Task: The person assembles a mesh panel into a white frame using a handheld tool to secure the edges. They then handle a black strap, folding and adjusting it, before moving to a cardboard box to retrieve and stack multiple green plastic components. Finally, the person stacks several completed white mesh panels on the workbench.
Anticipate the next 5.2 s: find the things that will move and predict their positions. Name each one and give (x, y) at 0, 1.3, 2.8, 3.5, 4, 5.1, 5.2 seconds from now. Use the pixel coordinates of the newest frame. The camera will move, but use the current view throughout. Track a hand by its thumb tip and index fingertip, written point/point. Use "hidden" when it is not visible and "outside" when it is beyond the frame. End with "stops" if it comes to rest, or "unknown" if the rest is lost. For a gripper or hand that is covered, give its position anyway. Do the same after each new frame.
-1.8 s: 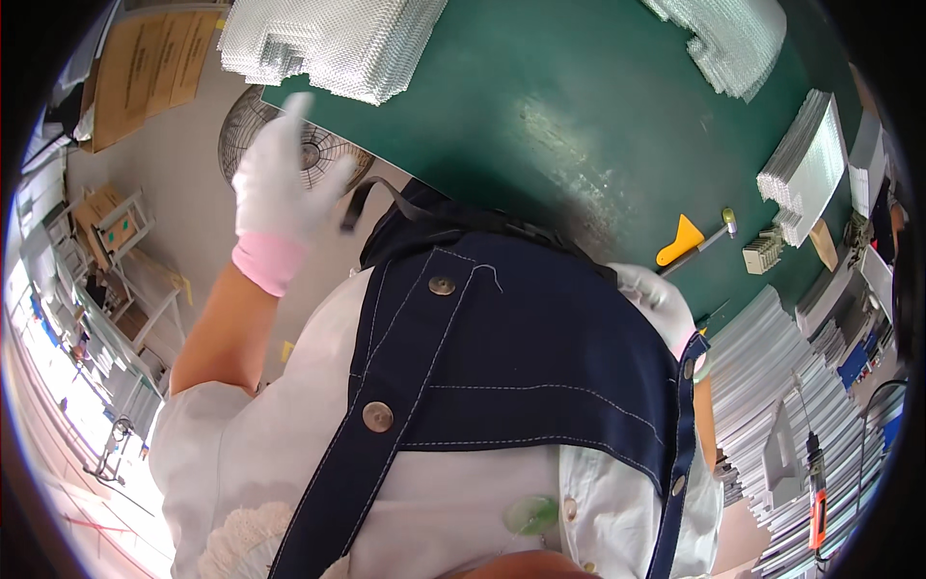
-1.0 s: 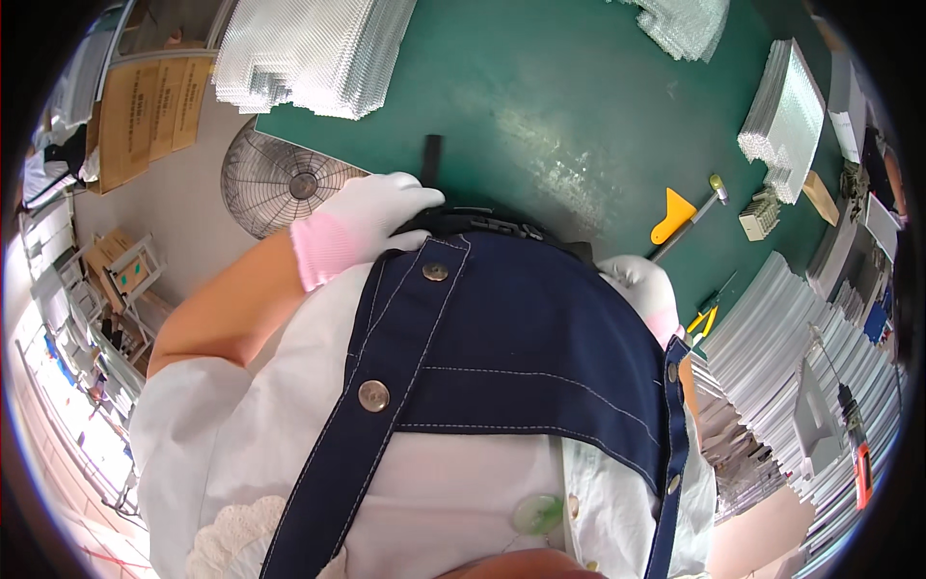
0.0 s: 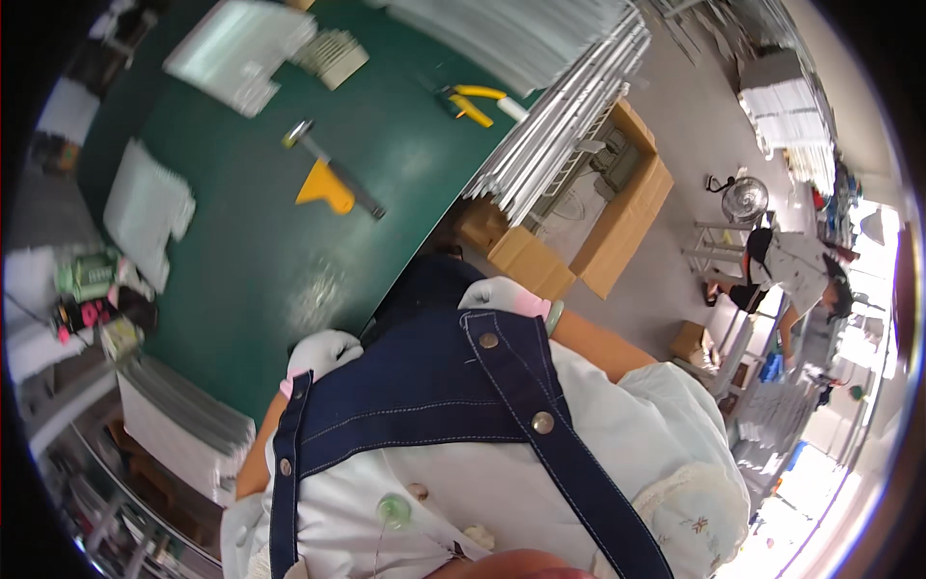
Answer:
left hand: (356, 348)/(355, 347) (413, 306)/(419, 298) (449, 188)/(440, 155) (414, 191)/(404, 159) stops
right hand: (465, 309)/(464, 308) (525, 280)/(533, 286) (600, 244)/(603, 242) (609, 173)/(615, 160) (610, 179)/(617, 161) (603, 184)/(613, 160) (599, 185)/(611, 163)

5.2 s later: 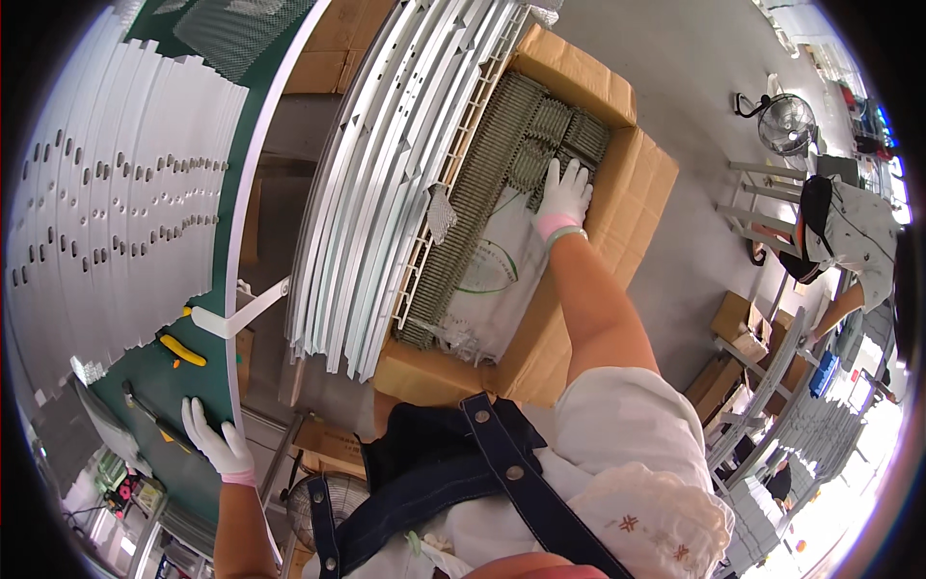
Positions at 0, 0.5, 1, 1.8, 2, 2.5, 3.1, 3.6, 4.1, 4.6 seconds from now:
stack of green plastic components: (564, 177) (561, 181) (561, 178) (561, 174) (564, 176) (565, 178) (562, 179) (381, 352) (152, 339) (126, 320)
right hand: (547, 202)/(560, 158) (544, 215)/(560, 158) (545, 213)/(564, 149) (542, 212)/(563, 146) (545, 212)/(566, 148) (551, 197)/(567, 175) (541, 204)/(567, 175) (355, 409)/(348, 316) (135, 333)/(151, 321) (110, 324)/(119, 309)

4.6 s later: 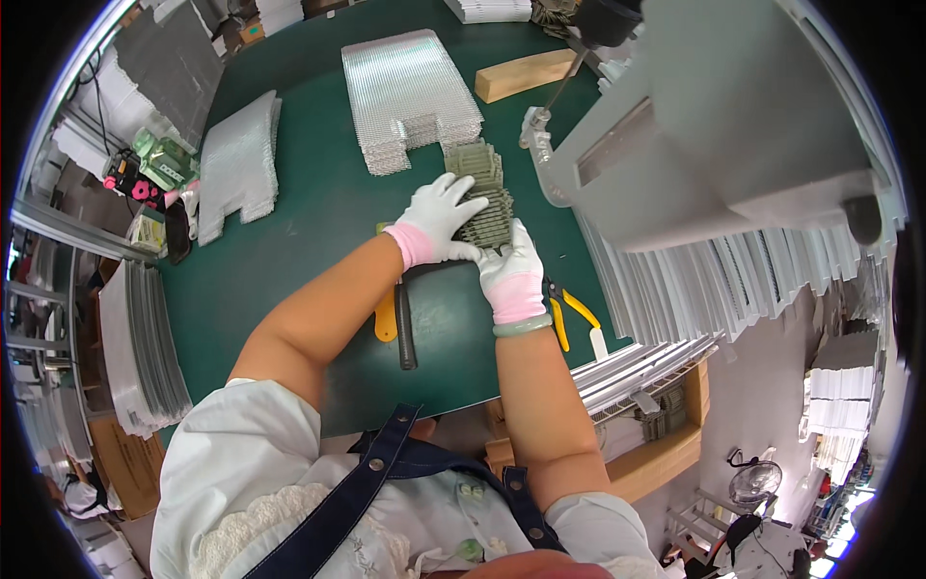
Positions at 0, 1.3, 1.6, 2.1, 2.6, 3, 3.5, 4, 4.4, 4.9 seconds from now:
stack of green plastic components: (682, 419) (682, 419) (682, 419) (682, 419) (674, 419) (675, 415) (673, 414) (675, 415) (688, 431) (478, 316)
left hand: (473, 256)/(482, 198) (513, 164)/(504, 149) (524, 186)/(528, 149) (508, 299)/(523, 269) (494, 293)/(501, 260) (472, 289)/(476, 256) (465, 290)/(473, 259) (474, 289)/(479, 257) (513, 312)/(527, 275) (417, 252)/(415, 233)
right hand: (518, 219)/(505, 214) (462, 244)/(490, 211) (473, 255)/(504, 219) (641, 443)/(661, 438) (655, 422)/(671, 415) (655, 423)/(682, 407) (648, 427)/(675, 409) (652, 427)/(678, 407) (674, 431)/(707, 417) (505, 346)/(520, 295)

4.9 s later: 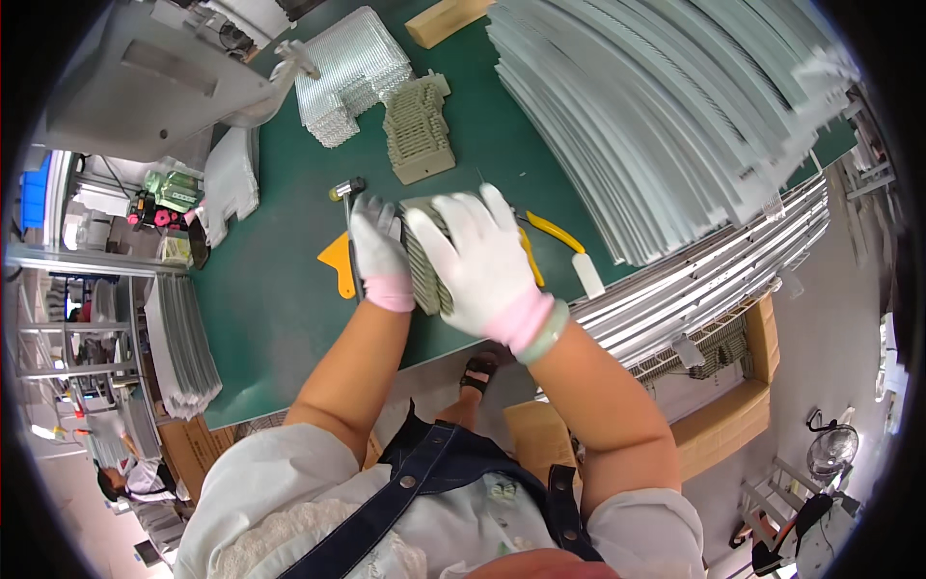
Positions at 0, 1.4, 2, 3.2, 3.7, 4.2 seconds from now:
stack of green plastic components: (427, 258) (431, 211) stops
stack of green plastic components: (705, 364) (705, 364) (705, 364) (699, 368) (620, 403) (458, 299)
flat green plastic piece: hidden hidden hidden hidden (666, 348) (515, 273)
left hand: (363, 206)/(370, 190) (470, 305)/(486, 260) (468, 304)/(480, 257) (481, 314)/(496, 264) (485, 356)/(480, 296) (440, 290)/(453, 257)
right hand: (439, 284)/(425, 218) (728, 379)/(740, 372) (742, 374)/(743, 373) (698, 363)/(711, 387) (614, 416)/(639, 375) (451, 313)/(465, 293)

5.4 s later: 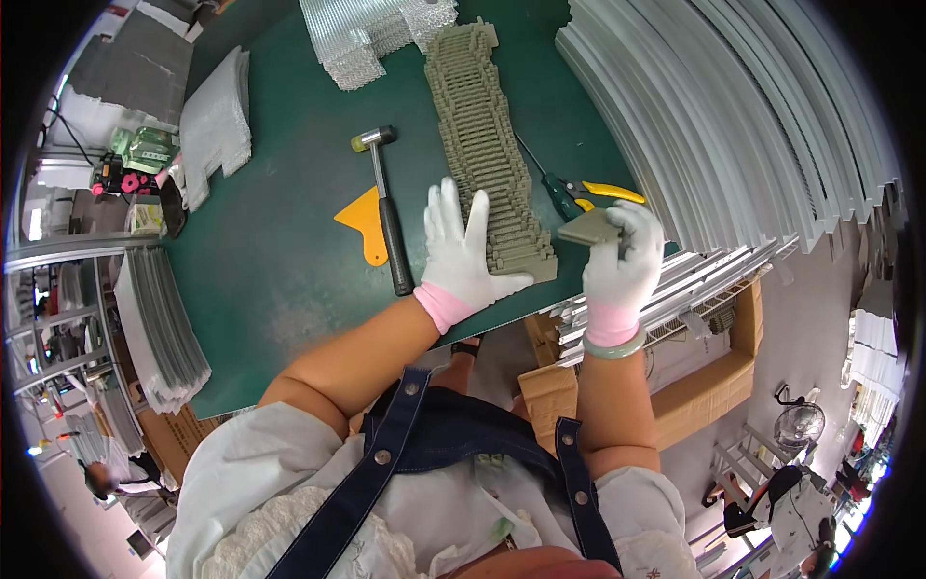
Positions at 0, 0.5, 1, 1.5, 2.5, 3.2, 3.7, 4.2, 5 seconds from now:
stack of green plastic components: (514, 239) (559, 225) stops
flat green plastic piece: (590, 227) (541, 248) (507, 220) (560, 205) hidden hidden (495, 63) stops
stack of green plastic components: hidden hidden hidden hidden (716, 321) (717, 335) (582, 210) (542, 117) (542, 117)
left hand: (520, 280)/(485, 192) (453, 129)/(408, 90) (465, 55)/(452, 38) (493, 142)/(472, 86) (432, 218)/(416, 186) (463, 226)/(448, 191) (487, 236)/(465, 201) (504, 233)/(481, 199) (391, 443)/(401, 437)
right hand: (609, 235)/(611, 214) (544, 268)/(554, 226) (508, 245)/(501, 208) (557, 222)/(559, 191) (722, 315)/(724, 337) (726, 327)/(734, 326) (600, 239)/(602, 179) (551, 250)/(593, 198) (622, 433)/(635, 411)

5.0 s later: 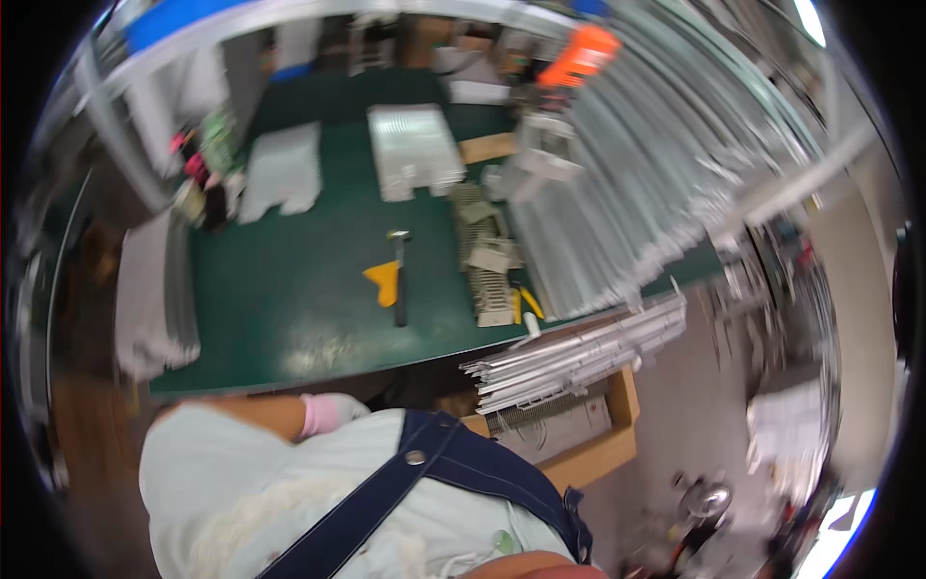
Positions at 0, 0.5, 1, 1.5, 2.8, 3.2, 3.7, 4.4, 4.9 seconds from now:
left hand: (370, 430)/(374, 432) (369, 398)/(367, 394) (537, 349)/(551, 335) (634, 283)/(635, 274) (443, 454)/(459, 437) (544, 541)/(554, 532) (450, 513)/(440, 508) (641, 412)/(632, 403) (632, 356)/(613, 351)
right hand: (531, 462)/(539, 449) (514, 477)/(520, 471) (606, 452)/(610, 435) (642, 463)/(651, 452) (564, 542)/(570, 534) outside (632, 565)/(633, 561) (697, 498)/(696, 501) (725, 375)/(726, 378)

